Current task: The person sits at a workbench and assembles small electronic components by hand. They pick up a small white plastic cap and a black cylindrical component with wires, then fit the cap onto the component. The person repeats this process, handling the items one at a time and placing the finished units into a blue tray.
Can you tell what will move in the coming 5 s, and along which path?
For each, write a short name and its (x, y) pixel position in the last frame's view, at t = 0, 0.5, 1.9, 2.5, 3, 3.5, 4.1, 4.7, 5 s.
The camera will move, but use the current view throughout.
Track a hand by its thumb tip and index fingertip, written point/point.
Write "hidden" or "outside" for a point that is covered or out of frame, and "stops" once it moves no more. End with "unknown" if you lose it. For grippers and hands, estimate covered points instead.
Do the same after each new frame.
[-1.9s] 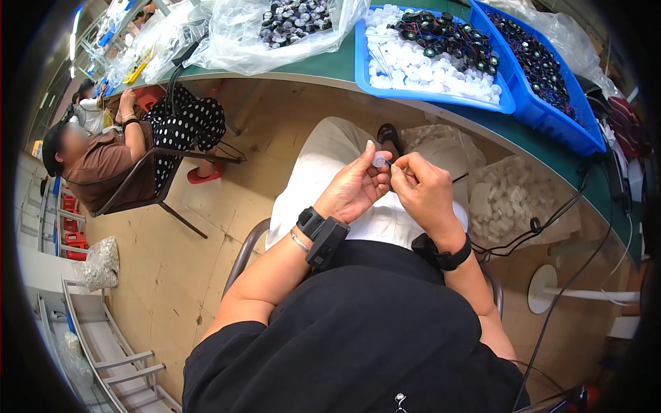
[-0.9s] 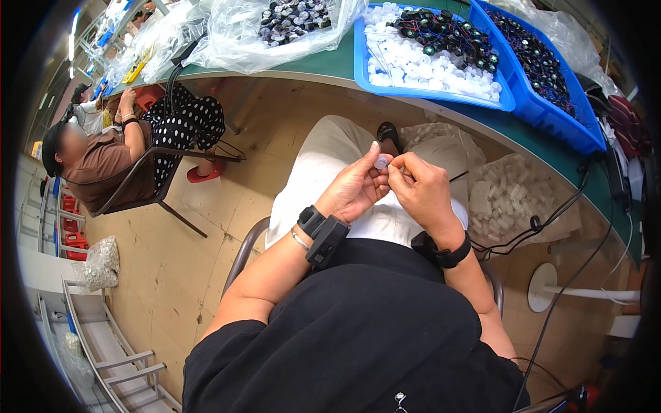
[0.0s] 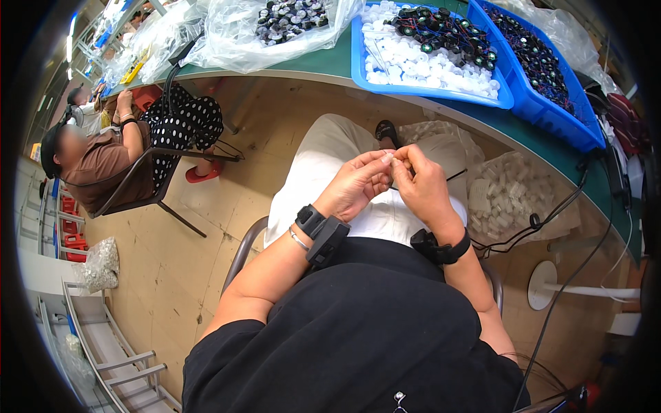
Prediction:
black cylindrical component with wires: (407, 165) (406, 165) (409, 165) (405, 163) (398, 161) hidden hidden (393, 165) (392, 161)
left hand: (382, 155)/(394, 155) (380, 151)/(392, 156) (383, 154)/(391, 156) (393, 163)/(394, 156) (392, 163)/(389, 156) (396, 172)/(391, 164) (398, 169)/(392, 160) (386, 158)/(396, 161) (383, 156)/(392, 156)
right hand: (395, 161)/(400, 160) (395, 159)/(399, 161) (399, 163)/(400, 161) (398, 164)/(399, 154) (399, 162)/(394, 156) (398, 158)/(402, 159) (399, 155)/(400, 159) (403, 150)/(404, 156) (405, 148)/(398, 154)

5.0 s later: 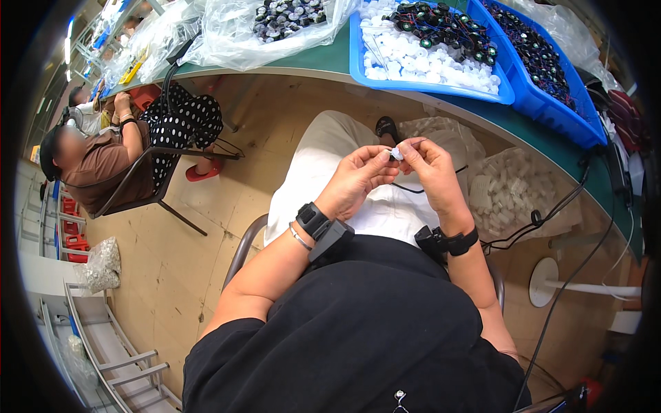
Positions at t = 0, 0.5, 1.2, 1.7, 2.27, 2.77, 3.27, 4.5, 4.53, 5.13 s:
left hand: (383, 152)/(392, 152) (395, 164)/(399, 162) (395, 164)/(395, 151) (395, 160)/(395, 147) (396, 161)/(399, 147) (396, 162)/(397, 149) (382, 145)/(398, 152) (283, 4)/(300, 5) (286, 6)/(302, 7) (404, 53)/(407, 46)
right hand: (405, 144)/(399, 150) (406, 152)/(407, 163) (406, 146)/(404, 151) (405, 145)/(401, 152) (404, 146)/(399, 152) (400, 146)/(399, 153) (392, 152)/(388, 142) (399, 153)/(397, 145) (400, 153)/(397, 145) (470, 63)/(466, 61)

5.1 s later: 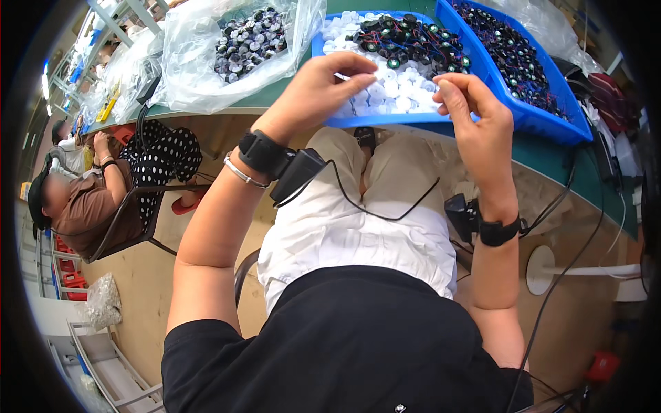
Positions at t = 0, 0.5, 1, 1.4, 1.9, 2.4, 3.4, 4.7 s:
shallow blue tray of white caps and black components: (395, 67) (395, 67) (395, 67) (395, 67) (386, 56) (385, 45) stops
left hand: (370, 80)/(374, 70) (380, 93)/(387, 76) (372, 98)/(384, 78) (379, 96)/(387, 78) (386, 86)/(391, 75) (384, 53)/(389, 52) (395, 22)/(400, 12) (389, 17)/(395, 11)
right hand: (442, 86)/(437, 83) (407, 81)/(401, 72) (395, 102)/(395, 74) (400, 112)/(398, 76) (402, 91)/(406, 86) (388, 62)/(390, 48) (404, 10)/(410, 12) (398, 22)/(402, 16)

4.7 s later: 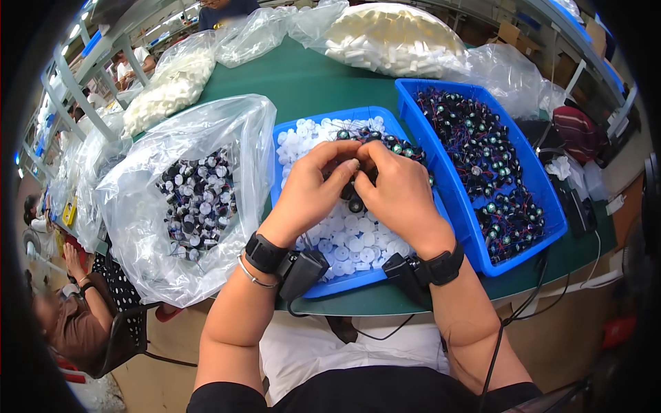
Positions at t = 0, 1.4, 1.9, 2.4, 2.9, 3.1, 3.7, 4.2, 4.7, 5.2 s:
black cylindrical component with wires: (364, 165) (371, 157) (378, 158) (378, 154) (375, 158) (373, 161) (381, 158) (385, 154) (382, 153) (377, 160)
small white plastic cap: hidden hidden (375, 191) (353, 141) (339, 136) (336, 132) (346, 136) stops
left hand: (352, 164)/(357, 148) (364, 230)/(372, 222) (374, 179)/(377, 181) (348, 144)/(355, 133) (339, 136)/(344, 126) (337, 133)/(341, 125) (341, 137)/(349, 134) (336, 136)/(347, 132) unknown
right hand: (364, 171)/(367, 159) (362, 142)/(359, 144) (377, 136)/(375, 138) (361, 147)/(361, 149) (356, 155)/(354, 158) (355, 161)/(352, 163) (358, 155)/(356, 161) (362, 151)/(360, 153) (361, 152)/(359, 155) (354, 156)/(352, 158)

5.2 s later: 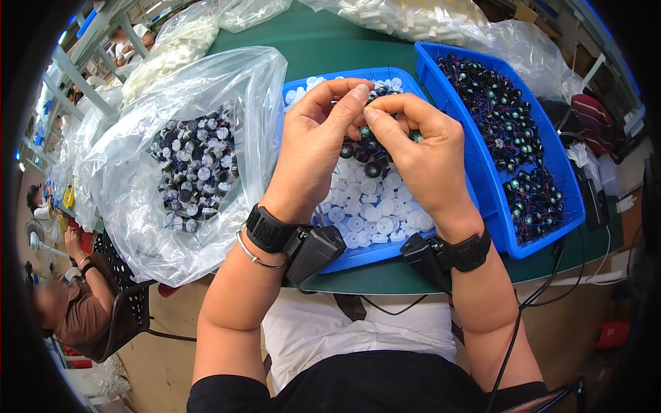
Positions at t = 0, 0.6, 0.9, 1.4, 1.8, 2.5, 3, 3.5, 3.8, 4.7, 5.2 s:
black cylindrical component with wires: (401, 118) (419, 107) (414, 112) (416, 111) (419, 112) (412, 112) (409, 111) (411, 110) hidden hidden hidden
right hand: (375, 112)/(372, 115) (388, 95)/(385, 94) (381, 103)/(381, 105) (387, 100)/(384, 101) (388, 98)/(382, 96) (385, 100)/(381, 101) (380, 102)/(377, 104) (383, 96)/(375, 100) (380, 98)/(372, 105) (380, 102)/(374, 105) (382, 98)/(376, 102)

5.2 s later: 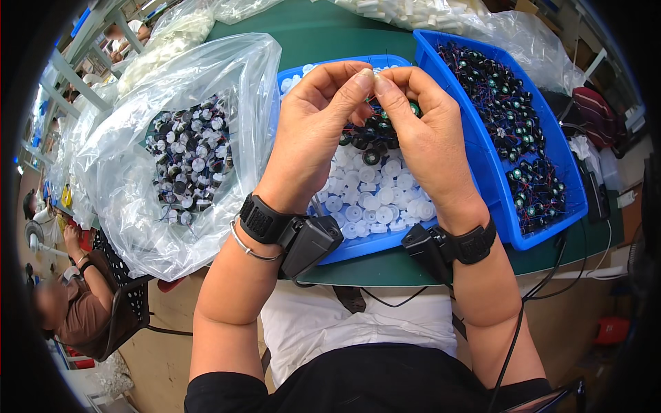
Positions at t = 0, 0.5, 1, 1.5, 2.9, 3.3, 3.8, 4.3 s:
black cylindrical component with wires: hidden (411, 96) hidden hidden hidden (406, 95) (397, 101) (404, 97)
left hand: (364, 76)/(370, 72) (372, 82)/(373, 75) (381, 88)/(380, 78) (370, 81)/(379, 74) (378, 82)/(382, 80) (371, 80)/(379, 72) (363, 77)/(369, 75) (353, 71)/(361, 67)
right hand: (381, 82)/(375, 86) (386, 82)/(377, 90) (391, 79)/(382, 86) (380, 87)/(377, 89) (391, 78)/(386, 84) (381, 85)/(377, 91) (371, 90)/(367, 100) (378, 84)/(373, 99)

